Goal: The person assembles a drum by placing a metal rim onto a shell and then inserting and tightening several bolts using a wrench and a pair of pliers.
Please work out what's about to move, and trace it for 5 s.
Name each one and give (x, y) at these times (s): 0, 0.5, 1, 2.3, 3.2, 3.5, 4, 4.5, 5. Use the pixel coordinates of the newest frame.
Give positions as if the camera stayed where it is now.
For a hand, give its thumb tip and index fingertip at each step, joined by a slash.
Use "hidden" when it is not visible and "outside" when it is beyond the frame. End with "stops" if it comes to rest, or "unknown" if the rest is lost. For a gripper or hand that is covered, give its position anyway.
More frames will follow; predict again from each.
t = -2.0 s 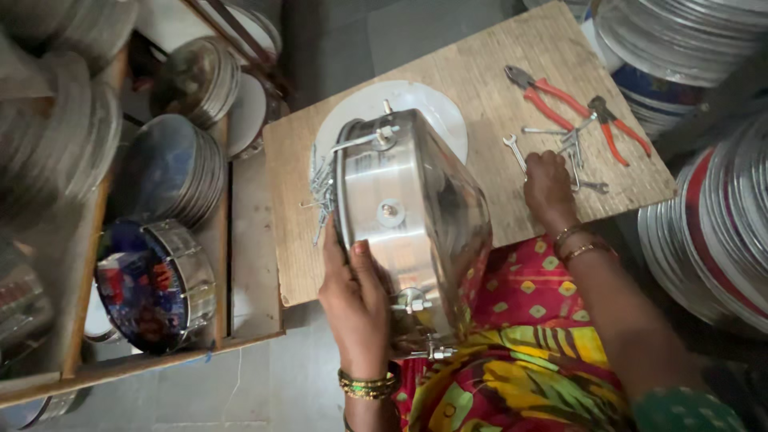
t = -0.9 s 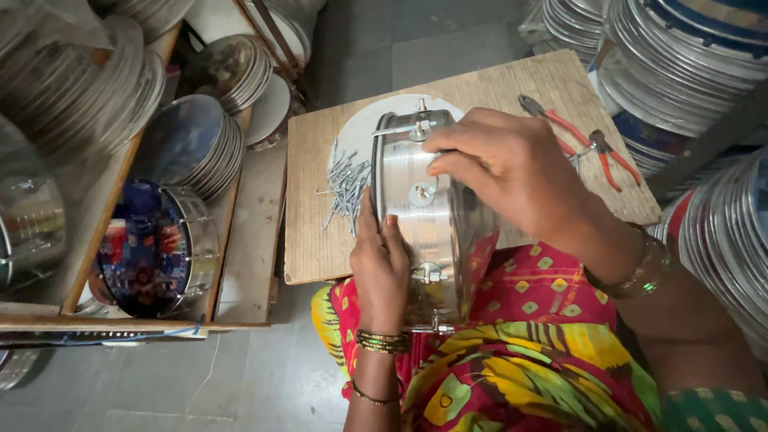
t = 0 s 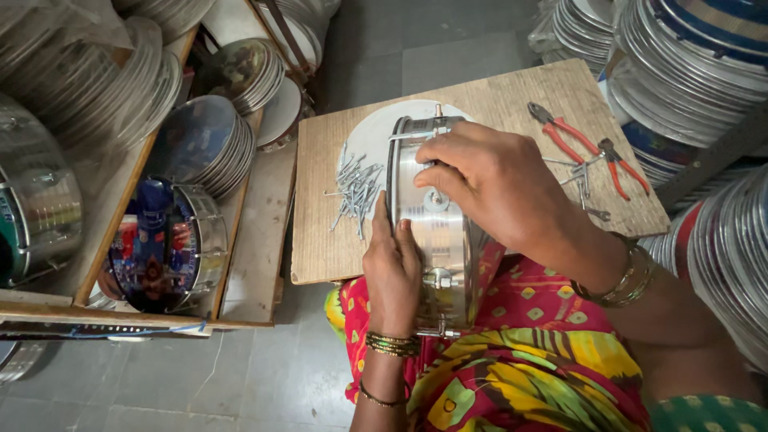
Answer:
steel drum shell with rim: (434, 230) (441, 220) (436, 222) (450, 220) (456, 215) stops
hooked metal tension bolt: (433, 175) (464, 181) (415, 204) (436, 220) (449, 227) stops
left hand: (402, 222)/(379, 192) (398, 220)/(375, 192) (399, 222)/(374, 194) (425, 234)/(381, 195) (433, 241)/(404, 216) (436, 251)/(405, 219) (435, 247)/(411, 223) stops
right hand: (422, 178)/(424, 158) (481, 179)/(479, 161) (446, 207)/(452, 189) (460, 225)/(468, 211) (479, 231)/(487, 218) (481, 238)/(490, 226) (484, 192)/(506, 145) (498, 225)/(530, 155) (481, 214)/(519, 153)

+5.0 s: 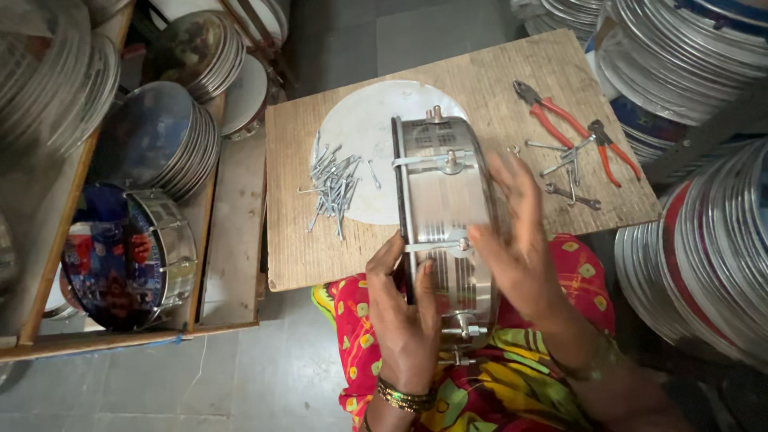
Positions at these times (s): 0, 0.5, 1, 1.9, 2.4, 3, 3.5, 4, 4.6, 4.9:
steel drum shell with rim: (446, 228) (446, 231) (448, 230) (444, 229) (437, 228) (438, 232) (437, 245) (407, 251) (396, 276) (403, 264)
hooked metal tension bolt: (439, 246) (441, 248) (441, 244) (435, 241) (431, 238) (431, 238) (425, 247) (376, 291) (367, 354) (374, 390)
left hand: (424, 266)/(395, 242) (421, 266)/(391, 242) (428, 263)/(397, 238) (421, 261)/(392, 235) (419, 261)/(387, 235) (417, 259)/(384, 234) (388, 226)/(349, 192) (346, 233)/(337, 203) (336, 301)/(327, 268) (322, 344)/(321, 297)
right hand: (473, 226)/(513, 155) (483, 226)/(483, 206) (470, 248)/(476, 232) (470, 241)/(471, 230) (461, 237)/(464, 227) (459, 231)/(464, 228) (450, 245)/(458, 240) (500, 237)/(489, 226) (460, 268)/(446, 279) (468, 250)/(455, 267)

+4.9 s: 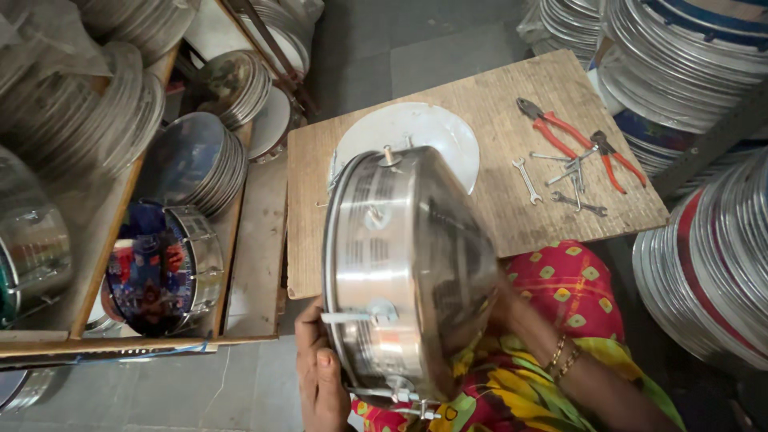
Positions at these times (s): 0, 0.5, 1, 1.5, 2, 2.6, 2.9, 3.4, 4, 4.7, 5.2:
steel drum shell with rim: (408, 274) (420, 247) (410, 231) (414, 229) (417, 234) (415, 229) (419, 229) (417, 235) (419, 235) (418, 242) (415, 245)
hooked metal tension bolt: (581, 175) (581, 175) (581, 175) (581, 175) (572, 194) (564, 199) (561, 198) (570, 193) (434, 215) (380, 221) (422, 218)
left hand: (325, 342)/(327, 301) (377, 326)/(362, 295) (366, 285)/(357, 261) (367, 289)/(358, 265) (371, 277)/(358, 250) (377, 270)/(361, 243) (380, 268)/(367, 241) (380, 269)/(366, 242) (386, 267)/(369, 238) (384, 272)/(367, 240) (382, 274)/(366, 241)
right hand: (476, 261)/(463, 277) (457, 196)/(444, 204) (522, 192)/(518, 190) (584, 188)/(590, 187) (582, 194)/(594, 197) (564, 209)/(577, 199) (557, 213)/(572, 205) (575, 192)/(583, 191) (454, 203)/(447, 186) (385, 207)/(373, 188) (455, 204)/(451, 193)

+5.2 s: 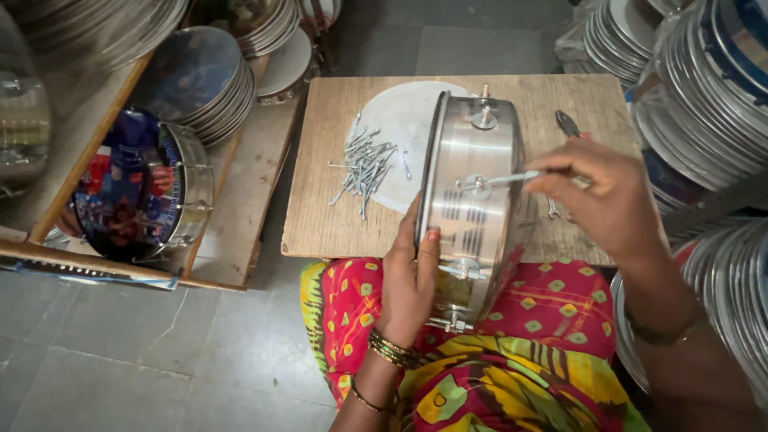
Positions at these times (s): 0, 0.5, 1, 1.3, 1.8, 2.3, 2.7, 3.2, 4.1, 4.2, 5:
steel drum shell with rim: (474, 210) (471, 212) (474, 213) (471, 210) (470, 207) (481, 209) (480, 211) (476, 214) (472, 214) (473, 215) (498, 224)
hooked metal tension bolt: (498, 181) (455, 186) (454, 185) (451, 184) (451, 189) (460, 193) (461, 192) (454, 188) (450, 183) (450, 183) (487, 216)
left hand: (432, 230)/(419, 194) (433, 231)/(403, 191) (432, 221)/(407, 177) (428, 199)/(407, 164) (412, 184)/(409, 184) (440, 191)/(431, 182) (437, 187)/(430, 180) (427, 191)/(410, 174) (430, 197)/(406, 158) (430, 200)/(406, 157) (467, 233)/(443, 186)
right hand: (528, 178)/(526, 166) (488, 190)/(498, 174) (488, 189)/(507, 167) (485, 190)/(500, 178) (490, 200)/(494, 186) (495, 202)/(492, 177) (496, 201)/(495, 175) (493, 192)/(496, 180) (486, 190)/(489, 179) (487, 192)/(488, 178) (520, 225)/(527, 212)

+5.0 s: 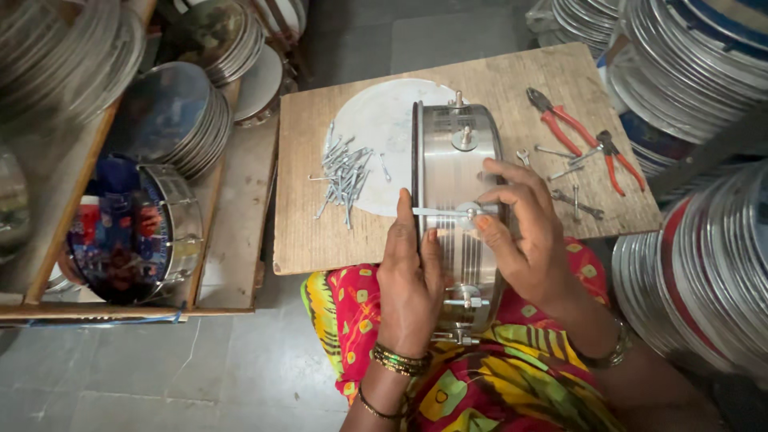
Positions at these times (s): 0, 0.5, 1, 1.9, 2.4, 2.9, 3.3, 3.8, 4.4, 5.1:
steel drum shell with rim: (458, 218) (466, 216) (463, 220) (464, 216) (463, 214) (453, 207) (455, 207) (443, 190) (445, 180) (455, 180)
hooked metal tension bolt: (446, 212) (459, 219) (456, 222) (455, 221) (452, 222) (437, 202) (442, 196) (430, 170) (439, 159) (449, 155)
left hand: (429, 232)/(400, 189) (441, 238)/(411, 197) (437, 244)/(411, 205) (438, 239)/(410, 200) (437, 243)/(409, 202) (404, 242)/(370, 195) (434, 228)/(402, 178) (419, 211)/(381, 162) (426, 200)/(394, 148) (436, 195)/(403, 145)
right hand: (479, 217)/(485, 203) (492, 223)/(497, 211) (487, 227)/(489, 216) (485, 223)/(489, 216) (483, 222)/(487, 213) (468, 203)/(474, 194) (471, 198)/(474, 185) (475, 271)/(488, 253) (478, 254)/(482, 238) (483, 250)/(492, 238)

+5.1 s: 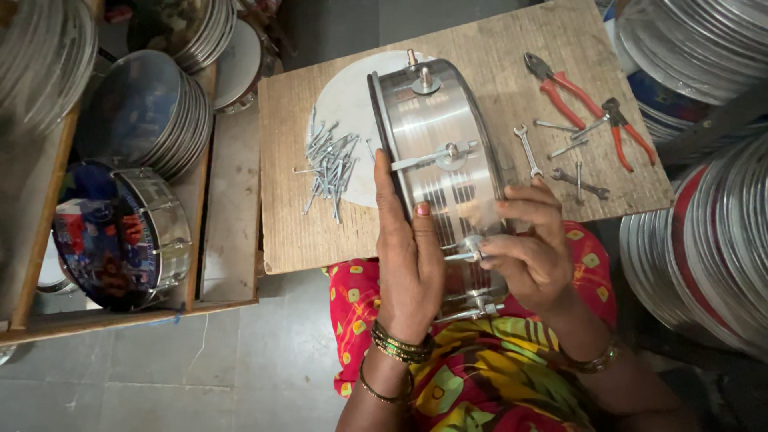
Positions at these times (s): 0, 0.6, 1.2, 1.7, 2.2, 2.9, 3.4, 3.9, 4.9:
steel drum shell with rim: (440, 186) (446, 192) (447, 209) (450, 212) (451, 213) (432, 216) (410, 215) (381, 250) (397, 200)
hooked metal tension bolt: (432, 157) (431, 164) (435, 209) (437, 213) (438, 213) (421, 218) (373, 241) (346, 333) hidden
left hand: (418, 208)/(376, 152) (417, 213)/(374, 160) (425, 256)/(378, 201) (425, 256)/(383, 202) (425, 256)/(382, 202) (402, 141)/(357, 103) (348, 158)/(347, 142) (319, 255)/(308, 218) (347, 264)/(319, 226)
right hand: (477, 260)/(487, 246) (512, 234)/(501, 221) (476, 203)/(481, 192) (473, 210)/(478, 196) (472, 211)/(479, 197) (438, 220)/(444, 205) (504, 201)/(495, 204) (454, 246)/(445, 252) (506, 182)/(504, 173)

